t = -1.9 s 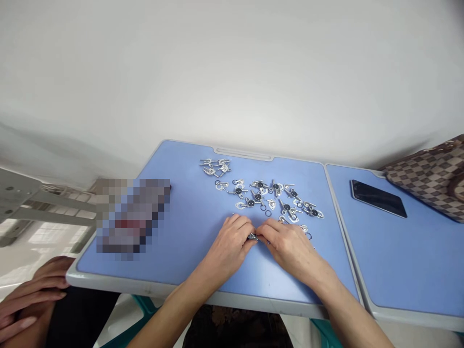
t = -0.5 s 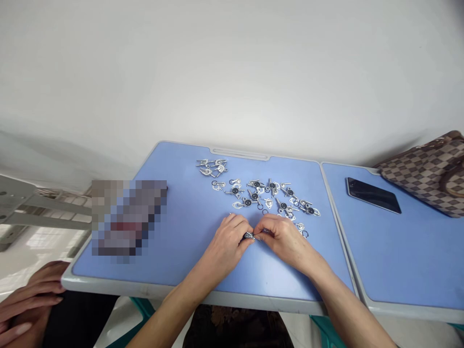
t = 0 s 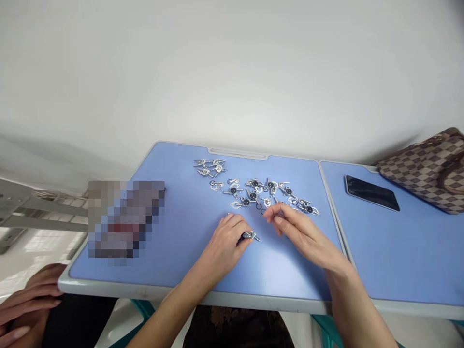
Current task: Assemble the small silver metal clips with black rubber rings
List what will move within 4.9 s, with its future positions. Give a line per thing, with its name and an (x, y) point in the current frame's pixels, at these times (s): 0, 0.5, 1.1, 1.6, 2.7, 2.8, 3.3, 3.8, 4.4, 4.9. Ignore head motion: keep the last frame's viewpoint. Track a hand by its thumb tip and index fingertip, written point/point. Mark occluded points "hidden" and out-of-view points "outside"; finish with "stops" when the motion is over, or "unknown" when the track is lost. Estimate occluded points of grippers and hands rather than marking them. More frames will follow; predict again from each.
right hand: (275, 218)/(264, 221) (266, 225)/(259, 228) (265, 225)/(259, 230) (260, 232)/(247, 215) (266, 228)/(250, 216) (266, 228)/(250, 215) (263, 228)/(250, 224) (262, 228)/(252, 225) (258, 229)/(253, 223) (260, 230)/(258, 231)

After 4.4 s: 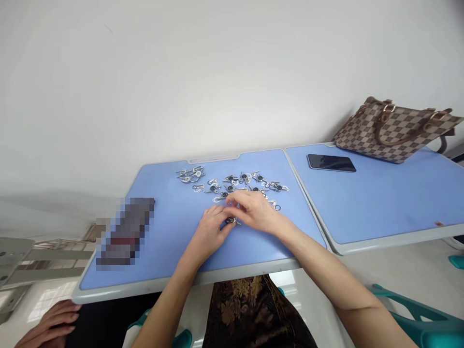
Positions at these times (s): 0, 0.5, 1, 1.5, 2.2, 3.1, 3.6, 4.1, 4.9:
right hand: (227, 208)/(224, 206) (227, 209)/(229, 211) (223, 204)/(232, 205) (221, 195)/(231, 197) (227, 211)/(230, 216) (226, 199)/(236, 205) (236, 204)/(235, 207) (233, 208)/(231, 214) (226, 202)/(235, 207)

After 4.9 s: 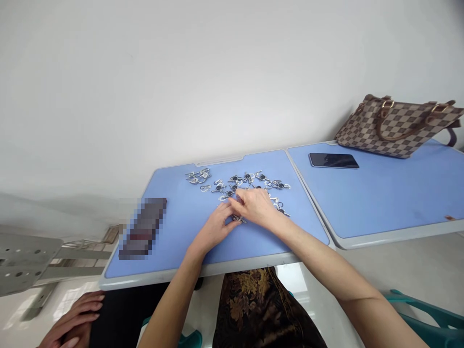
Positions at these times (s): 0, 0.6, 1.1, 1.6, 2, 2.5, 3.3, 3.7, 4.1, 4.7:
right hand: (230, 199)/(239, 204) (240, 205)/(239, 207) (234, 207)/(240, 209) (232, 208)/(232, 210) (228, 215)/(236, 213) (227, 206)/(234, 211) (227, 212)/(228, 218) (223, 210)/(232, 216) (235, 195)/(240, 202) (233, 200)/(236, 207)

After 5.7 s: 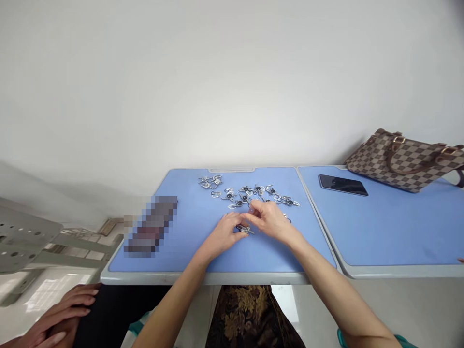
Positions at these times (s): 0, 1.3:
silver metal clip with black rubber ring: (244, 228) (200, 194)
left hand: (246, 232)/(249, 230) (205, 197)/(206, 194)
right hand: (244, 214)/(255, 219) (272, 183)/(277, 196)

